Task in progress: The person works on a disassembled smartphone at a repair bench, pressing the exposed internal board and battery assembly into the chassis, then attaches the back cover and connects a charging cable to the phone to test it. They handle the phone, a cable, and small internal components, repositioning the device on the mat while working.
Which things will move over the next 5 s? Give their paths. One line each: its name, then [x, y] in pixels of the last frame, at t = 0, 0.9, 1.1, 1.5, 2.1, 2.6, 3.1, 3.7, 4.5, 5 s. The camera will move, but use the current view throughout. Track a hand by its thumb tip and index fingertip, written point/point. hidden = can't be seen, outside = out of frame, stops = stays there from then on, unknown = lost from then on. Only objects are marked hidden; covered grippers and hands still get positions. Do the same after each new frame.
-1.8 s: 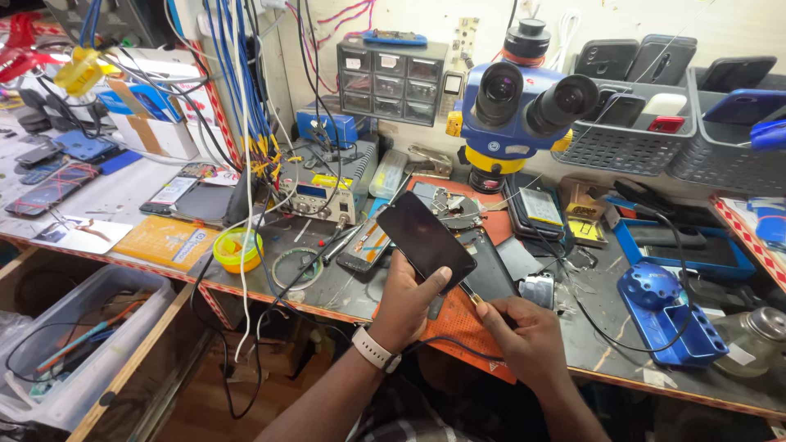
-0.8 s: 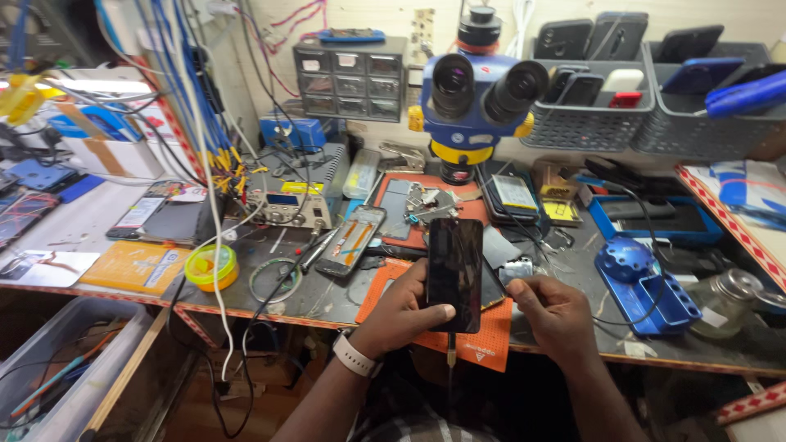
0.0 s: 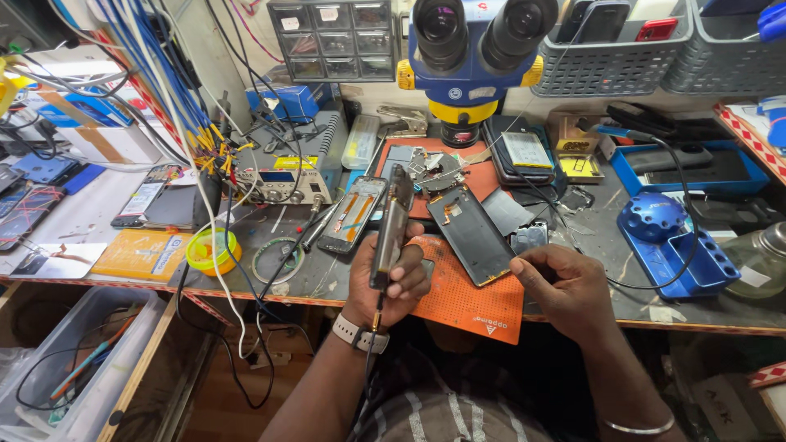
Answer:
black smartphone with open back: [392, 228] [468, 268] [469, 276] [464, 283] [452, 277] [450, 279] [452, 269] [458, 264] stops
black charging cable with gold plug: [375, 324] [442, 357] [456, 370] [453, 377] [448, 372] [443, 372] [459, 362] [466, 357] [469, 347] [467, 348]
left hand: [382, 234]/[419, 232] [459, 273]/[466, 245] [462, 283]/[463, 233] [455, 280]/[459, 242] [447, 273]/[450, 239] [446, 274]/[450, 236] [447, 266]/[444, 231] [454, 261]/[451, 232] [454, 255]/[451, 217] [453, 256]/[452, 218]
right hand: [515, 267]/[518, 267] [492, 230]/[477, 227] [490, 237]/[481, 224] [484, 239]/[475, 229] [545, 264]/[540, 258] [533, 265]/[531, 264] [541, 274]/[538, 267] [548, 271]/[546, 264] [553, 262]/[552, 253] [554, 262]/[552, 254]

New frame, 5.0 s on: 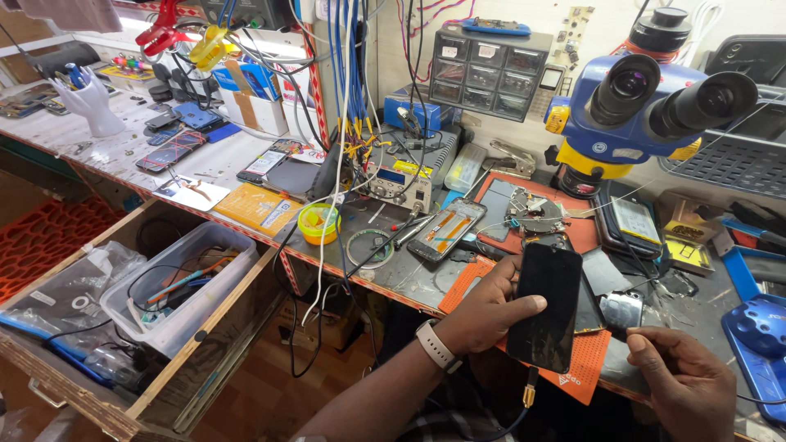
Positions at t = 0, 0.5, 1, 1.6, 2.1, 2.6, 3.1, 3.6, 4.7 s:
black smartphone with open back: [544, 307] [543, 304] [524, 272] [530, 267] [482, 265] [487, 272] [484, 274] [485, 266] [515, 269]
black charging cable with gold plug: [529, 395] [531, 393] [555, 364] [556, 367] [469, 346] [459, 355] [460, 360] [464, 350] [521, 361]
left hand: [540, 301]/[545, 264] [538, 296]/[539, 266] [528, 288]/[512, 241] [537, 294]/[524, 236] [466, 235]/[516, 237] [466, 242]/[533, 248] [467, 244]/[525, 248] [468, 236]/[524, 243] [506, 251]/[513, 241]
right hand: [638, 342]/[636, 334] [630, 337]/[626, 329] [549, 342]/[542, 351] [548, 335]/[541, 342] [472, 377]/[497, 295] [486, 323]/[522, 258] [475, 346]/[509, 258] [482, 340]/[524, 247] [511, 326]/[526, 297]

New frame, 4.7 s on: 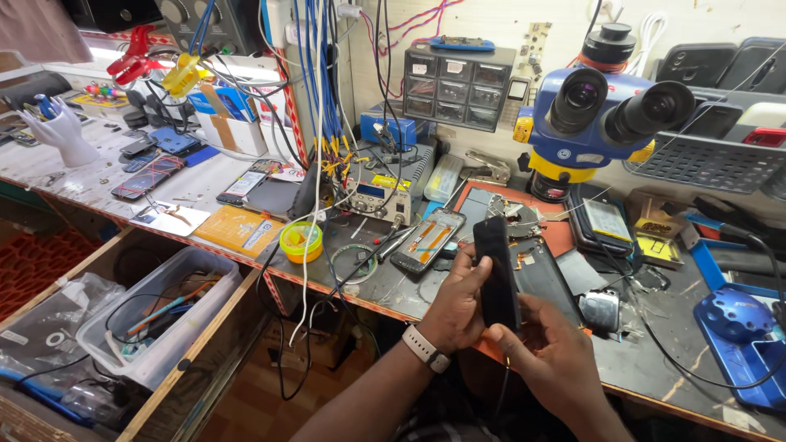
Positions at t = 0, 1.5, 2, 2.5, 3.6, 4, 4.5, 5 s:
black smartphone with open back: [496, 275] [506, 280] [501, 274] [497, 273] [522, 300] stops
black charging cable with gold plug: [507, 366] [551, 341] [550, 333] [555, 329] [552, 388] stops
left hand: [485, 258]/[492, 248] [499, 273]/[487, 255] [491, 267]/[480, 252] [489, 266]/[477, 256] [516, 294]/[510, 261] [515, 292]/[510, 259] [515, 293]/[511, 261] [520, 293]/[518, 267]
right hand: [495, 332]/[509, 301] [557, 339]/[564, 311] [562, 337]/[560, 319] [568, 333]/[557, 346] [563, 341]/[547, 325] [559, 341]/[545, 325] stops

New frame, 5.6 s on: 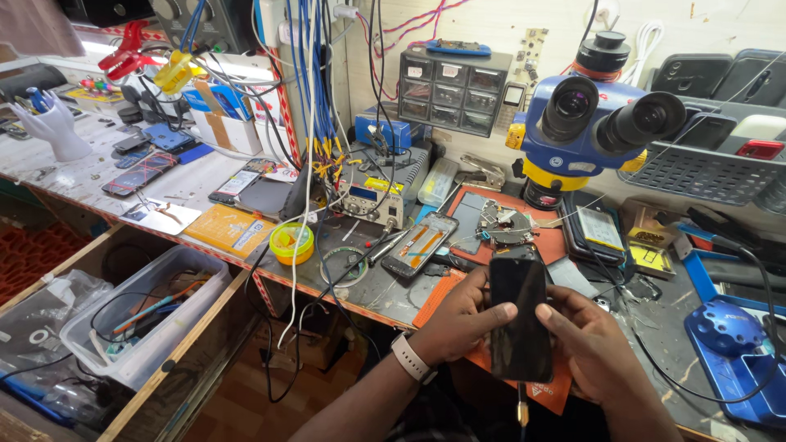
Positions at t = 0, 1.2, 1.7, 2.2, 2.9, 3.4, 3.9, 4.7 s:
black smartphone with open back: [519, 319] [522, 338] stops
black charging cable with gold plug: [522, 413] [508, 431] [509, 436] [510, 435] [515, 429] [513, 430] [514, 420] [509, 431]
left hand: [511, 308]/[514, 278] outside unknown
right hand: [546, 309]/[533, 295] [543, 318]/[529, 303] [539, 321]/[524, 307] [537, 320]/[522, 306] [545, 318]/[528, 309] [545, 319]/[530, 310] [546, 317]/[535, 314] [540, 318]/[525, 313]

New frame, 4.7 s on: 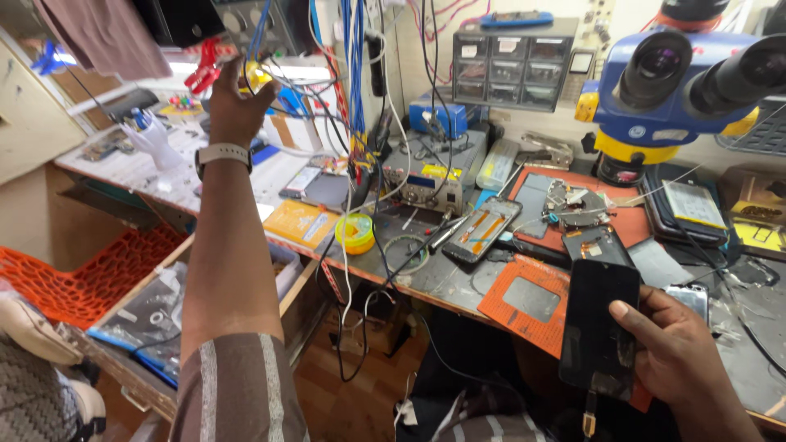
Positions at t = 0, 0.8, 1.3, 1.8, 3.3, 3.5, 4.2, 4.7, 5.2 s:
black smartphone with open back: [599, 329] [621, 327] [622, 313] [623, 301] [597, 320] [598, 319] [602, 314] [597, 317] [595, 315]
black charging cable with gold plug: [588, 424] [608, 417] hidden hidden [575, 410] [577, 409] [583, 404] [577, 406] [576, 405]
left hand: [283, 77]/[247, 39] [180, 155]/[199, 162] [85, 192]/outside outside [312, 197]/[301, 185] [394, 279]/[401, 242] [524, 269]/[520, 279] [530, 283]/[523, 288] [533, 285]/[526, 290]
right hand: [621, 304]/[603, 299] [643, 308]/[626, 299] [614, 280]/[610, 282] [637, 291]/[628, 294] [621, 302]/[610, 288] [619, 301]/[609, 285] [620, 296]/[614, 290] [613, 296]/[605, 282] [615, 296]/[604, 283]

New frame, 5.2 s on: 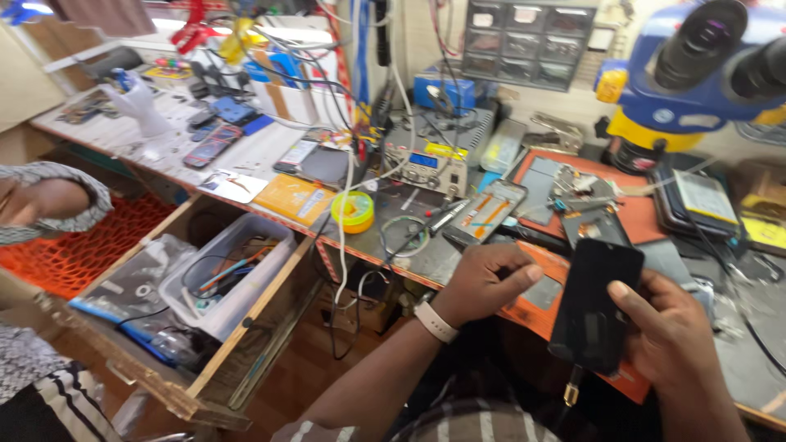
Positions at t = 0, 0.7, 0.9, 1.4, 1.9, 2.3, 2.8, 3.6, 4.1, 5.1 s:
black smartphone with open back: [596, 304] [598, 303] [599, 304] [598, 302] [568, 273] [554, 253] [555, 252] [555, 252] [553, 251] [566, 255]
black charging cable with gold plug: [571, 393] [573, 390] [572, 391] [573, 388] [591, 367] [598, 310] [594, 308] [594, 307] [595, 306] [615, 313]
left hand: [537, 273]/[528, 278] [536, 269]/[531, 273] [535, 269]/[529, 273] [548, 269]/[542, 262] [555, 239]/[565, 227] [536, 230]/[533, 231] [540, 229]/[525, 238] [540, 231]/[533, 230] [536, 227]/[537, 223] [554, 244]/[554, 227]
right hand: [619, 287]/[607, 273] [624, 286]/[611, 271] [622, 283]/[610, 270] [621, 280]/[608, 267] [603, 274]/[588, 269] [598, 310]/[587, 321] [596, 302]/[590, 330] [598, 301]/[592, 329] [596, 317]/[597, 310] [616, 309]/[622, 299]

